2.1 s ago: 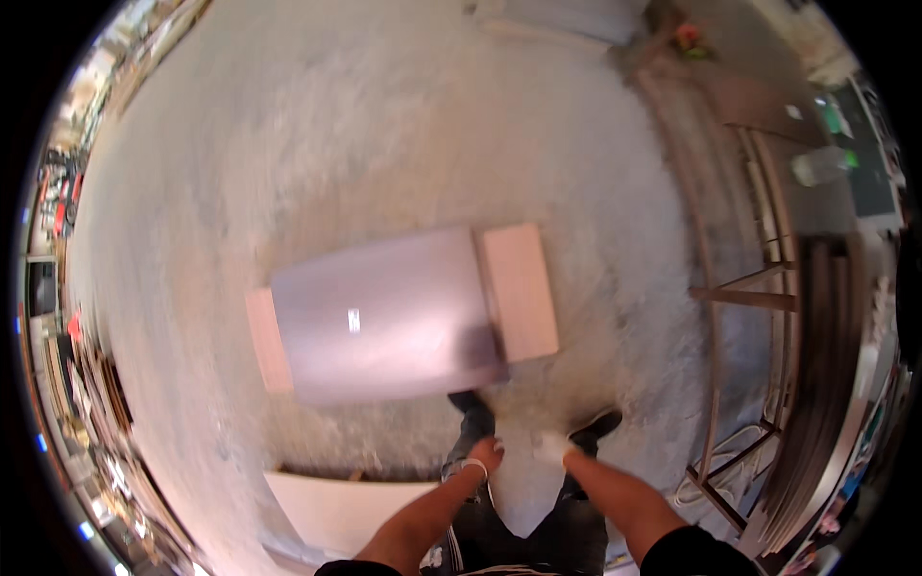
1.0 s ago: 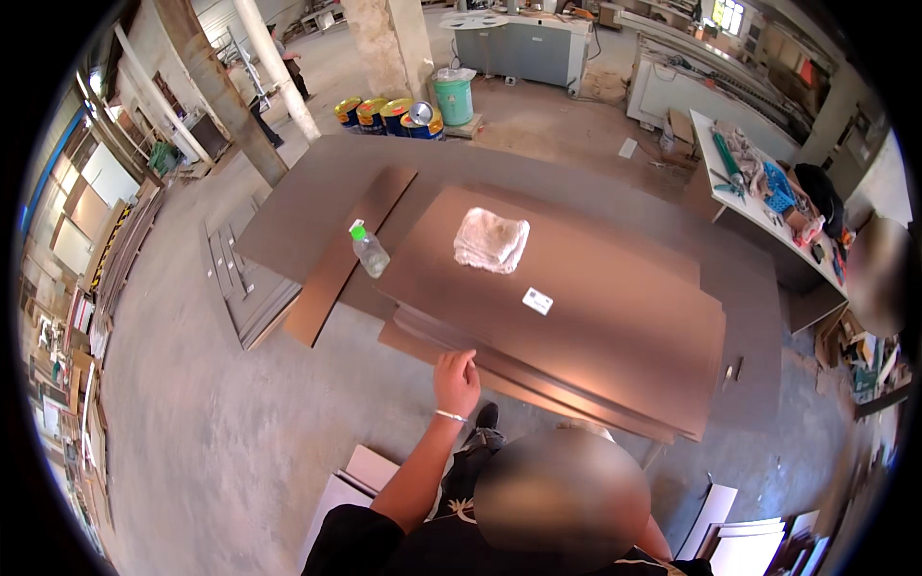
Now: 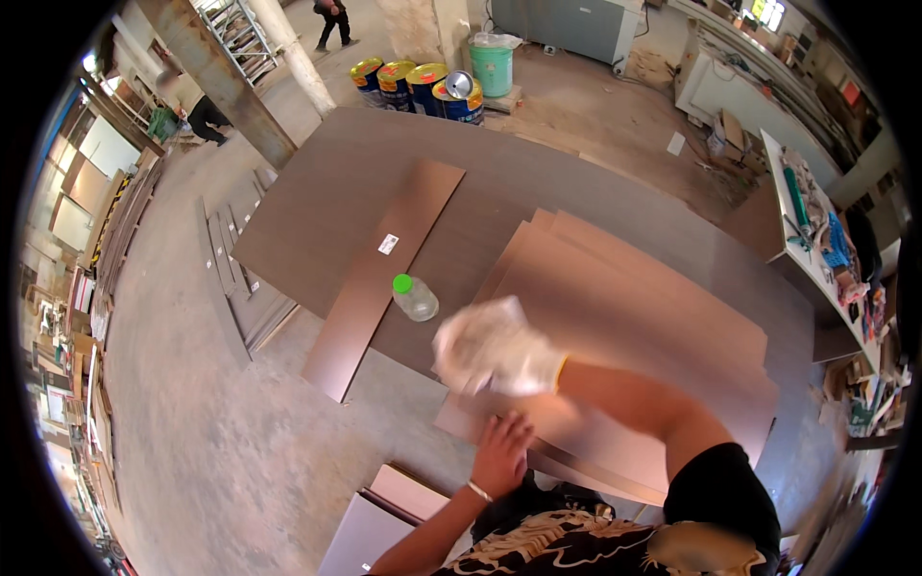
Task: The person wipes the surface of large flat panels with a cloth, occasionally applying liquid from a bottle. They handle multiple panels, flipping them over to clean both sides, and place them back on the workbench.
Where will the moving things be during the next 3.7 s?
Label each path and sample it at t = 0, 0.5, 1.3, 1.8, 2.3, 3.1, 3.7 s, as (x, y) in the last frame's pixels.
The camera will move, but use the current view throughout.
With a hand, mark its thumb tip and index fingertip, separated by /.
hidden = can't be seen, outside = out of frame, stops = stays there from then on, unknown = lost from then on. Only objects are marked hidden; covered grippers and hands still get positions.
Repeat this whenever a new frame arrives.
off-white wiping cloth: (475, 346) (488, 412) (618, 451) (702, 482) (660, 404) (721, 354) (711, 331)
large brown panel with white reverse: (605, 357) (602, 361) (611, 380) (611, 380) (611, 380) (591, 376) (576, 380)
left hand: (518, 453)/(526, 426) (553, 493)/(563, 479) (464, 337)/(460, 308) (570, 385)/(582, 353) (578, 402)/(590, 372) (600, 423)/(612, 394) (620, 466)/(643, 439)
right hand: (484, 346)/(473, 337) (513, 447)/(488, 427) (612, 473)/(621, 445) (682, 490)/(702, 470) (658, 433)/(663, 407) (710, 366)/(713, 339) (679, 338)/(686, 309)

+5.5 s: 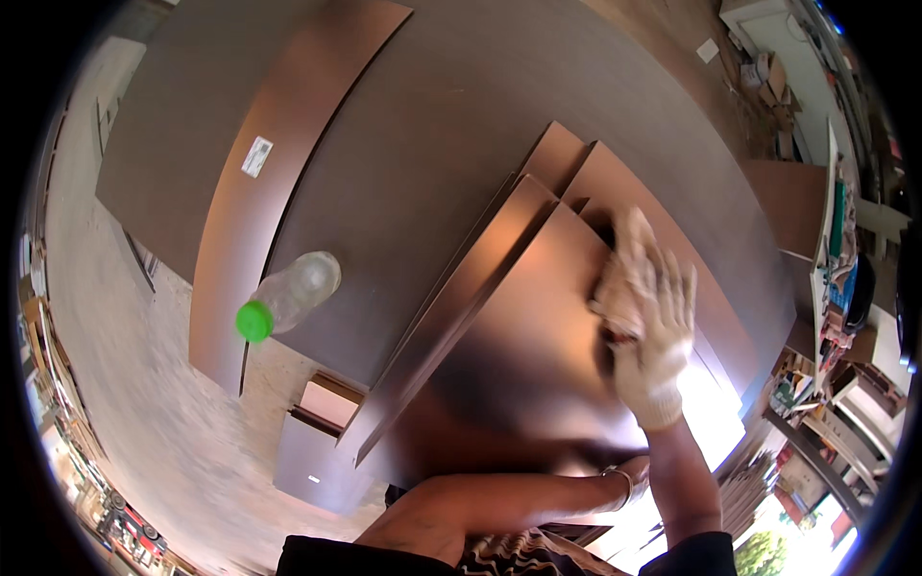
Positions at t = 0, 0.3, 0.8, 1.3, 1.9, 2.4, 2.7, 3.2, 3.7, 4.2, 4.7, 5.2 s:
off-white wiping cloth: (627, 284) (395, 412) (419, 457) (644, 491) (552, 501) (546, 497) (561, 497) (516, 530) (619, 527) (679, 467) (626, 388) (653, 391)
clear bottle with green cap: (294, 292) (294, 292) (294, 292) (294, 292) (294, 292) (294, 292) (294, 292) (294, 292) (294, 292) (294, 292) (294, 292) (305, 263)
large brown panel with white reverse: (540, 367) (563, 418) (592, 329) (603, 365) (605, 391) (626, 508) (733, 396) (609, 345) (595, 386) (580, 381) stops
left hand: (633, 489)/(641, 474) (638, 463)/(646, 448) (551, 501)/(566, 486) (514, 457)/(563, 453) (530, 469)/(557, 458) outside (833, 420)/(853, 368) (714, 282)/(676, 255) (682, 316)/(686, 308) (544, 429)/(576, 407) (554, 425)/(580, 409) (312, 277)/(279, 235)
right hand: (618, 321)/(642, 257) (421, 464)/(376, 443) (435, 478)/(399, 478) (629, 501)/(628, 496) (554, 506)/(572, 491) (548, 502)/(564, 485) (564, 507)/(577, 496) (517, 546)/(527, 533) (598, 537)/(612, 527) (665, 468)/(684, 457) (596, 415)/(617, 381) (621, 403)/(647, 375)

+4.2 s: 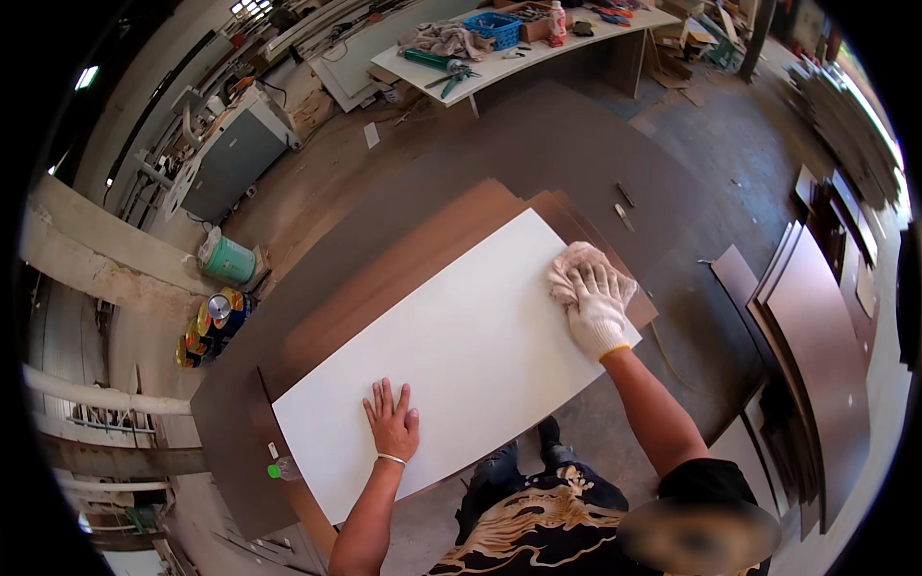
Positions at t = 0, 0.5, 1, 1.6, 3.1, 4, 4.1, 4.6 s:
off-white wiping cloth: (586, 276) (385, 353) (404, 331) (324, 485) (293, 424) (308, 429) (332, 416) (334, 486)
clear bottle with green cap: (285, 469) (285, 469) (307, 459) (280, 465) (242, 458) (285, 441) (303, 436) (293, 444)
left hand: (414, 412)/(406, 385) (397, 406)/(381, 387) (327, 464)/(308, 463) (305, 464)/(294, 462) (259, 451)/(257, 447) (301, 443)/(289, 438) (320, 434)/(308, 430) (410, 477)/(404, 466)
right hand: (571, 300)/(575, 270) (393, 378)/(381, 358) (405, 356)/(397, 332) (321, 458)/(319, 456) (291, 421)/(295, 400) (307, 408)/(307, 408) (331, 395)/(330, 394) (347, 483)/(337, 491)

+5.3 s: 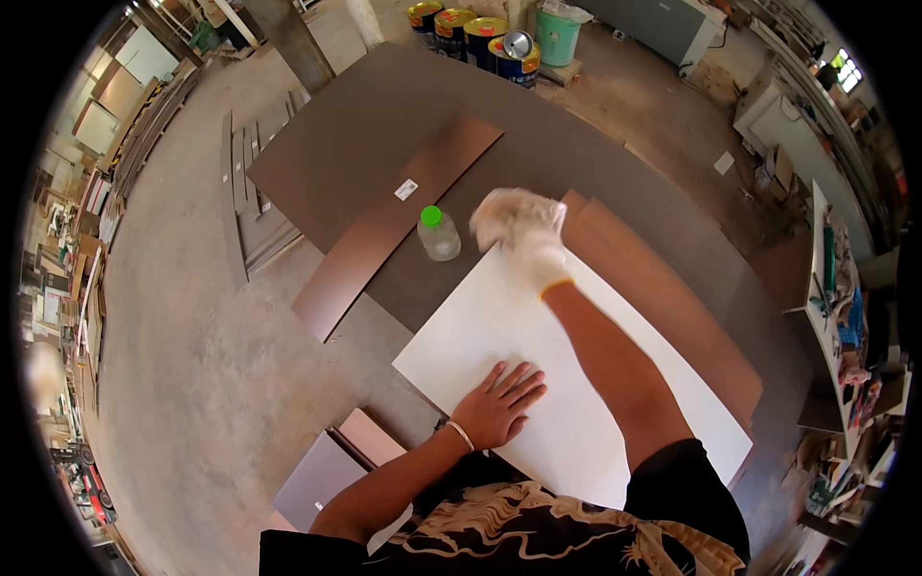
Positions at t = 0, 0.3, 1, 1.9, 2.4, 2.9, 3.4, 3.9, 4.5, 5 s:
off-white wiping cloth: (514, 219) (521, 214) (518, 232) (509, 248) (425, 340) (494, 290) (431, 392) (414, 360) (394, 377) (470, 405)
large brown panel with white reverse: (569, 382) (569, 382) (569, 382) (569, 382) (569, 382) (569, 382) (569, 382) (568, 357) (574, 359) (580, 358)
left hand: (525, 419)/(543, 386) (524, 421)/(542, 387) (529, 423)/(546, 389) (537, 416)/(553, 384) (540, 413)/(555, 382) (453, 392)/(443, 360) (560, 484)/(566, 464) (561, 483)/(553, 472) (563, 473)/(565, 457) (568, 480)/(574, 453)
right hand: (508, 230)/(502, 225) (505, 238)/(500, 218) (508, 254)/(509, 222) (485, 295)/(467, 281) (429, 358)/(410, 347) (521, 320)/(516, 324) (452, 419)/(425, 394) (418, 387)/(404, 365) (418, 388)/(404, 364) (495, 425)/(476, 414)

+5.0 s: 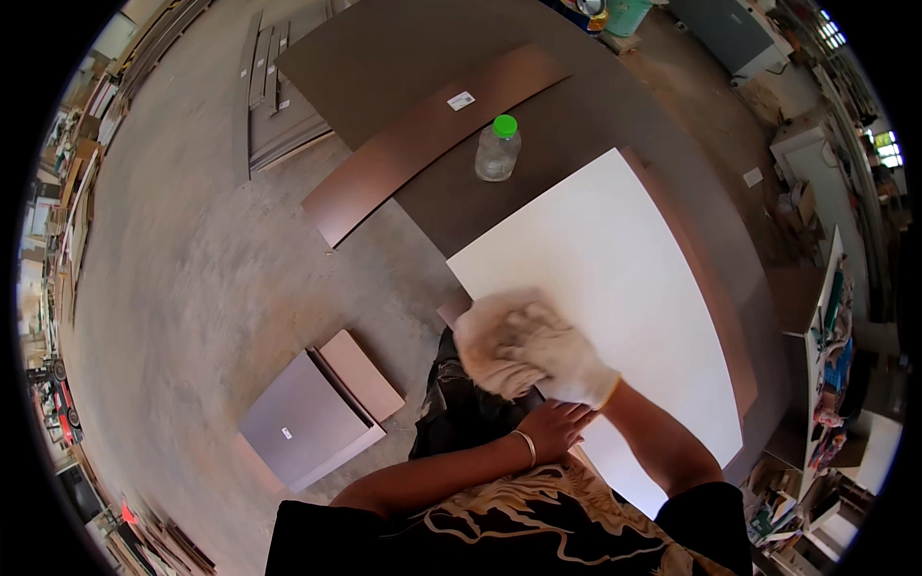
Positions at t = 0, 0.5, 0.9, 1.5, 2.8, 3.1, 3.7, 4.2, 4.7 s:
off-white wiping cloth: (503, 340) (489, 332) (501, 317) (539, 356) (631, 487) (627, 486) (738, 421) (732, 444) (724, 444)
large brown panel with white reverse: (605, 317) (602, 324) (619, 345) stops
left hand: (582, 441)/(592, 414) (545, 433)/(573, 410) (476, 245)/(490, 236) (530, 236)/(563, 215) (650, 369)/(680, 361) (648, 378)/(678, 368) (649, 388)/(677, 373) unknown
right hand: (527, 366)/(508, 351) (507, 364)/(490, 340) (482, 351)/(489, 317) (517, 368)/(548, 344) (617, 476)/(638, 480) (613, 475)/(635, 485) (733, 418)/(739, 414) (729, 437)/(736, 436) (717, 441)/(724, 440)

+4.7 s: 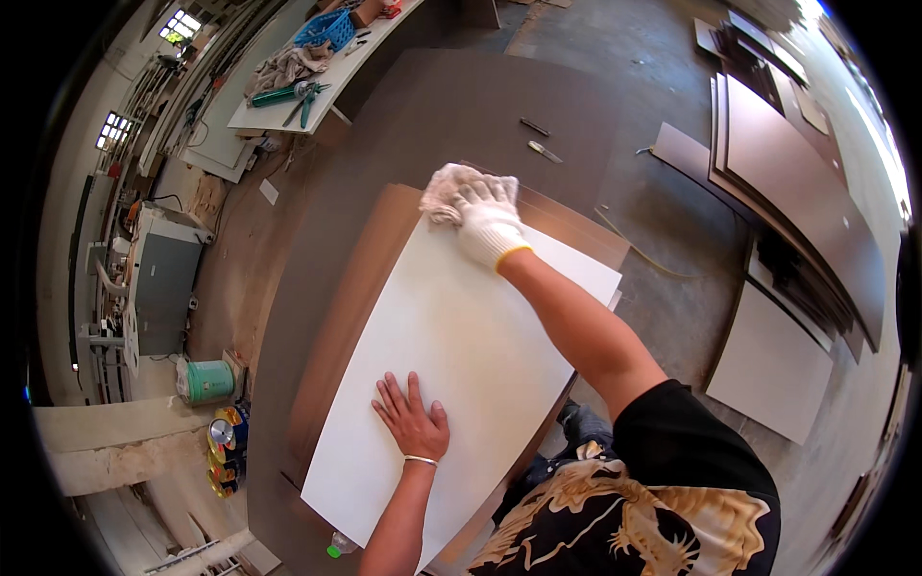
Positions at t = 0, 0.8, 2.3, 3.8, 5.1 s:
off-white wiping cloth: (464, 194) (594, 252) (589, 273) (404, 390) (575, 320)
clear bottle with green cap: (341, 544) (341, 544) (341, 544) (311, 506) (308, 310)
left hand: (435, 404)/(410, 374) (434, 405)/(409, 374) (437, 402)/(411, 371) (321, 511)/(302, 511) (323, 299)/(301, 299)
right hand: (463, 220)/(462, 194) (584, 282)/(588, 248) (575, 313)/(576, 278) (420, 373)/(406, 363) (621, 316)/(586, 293)

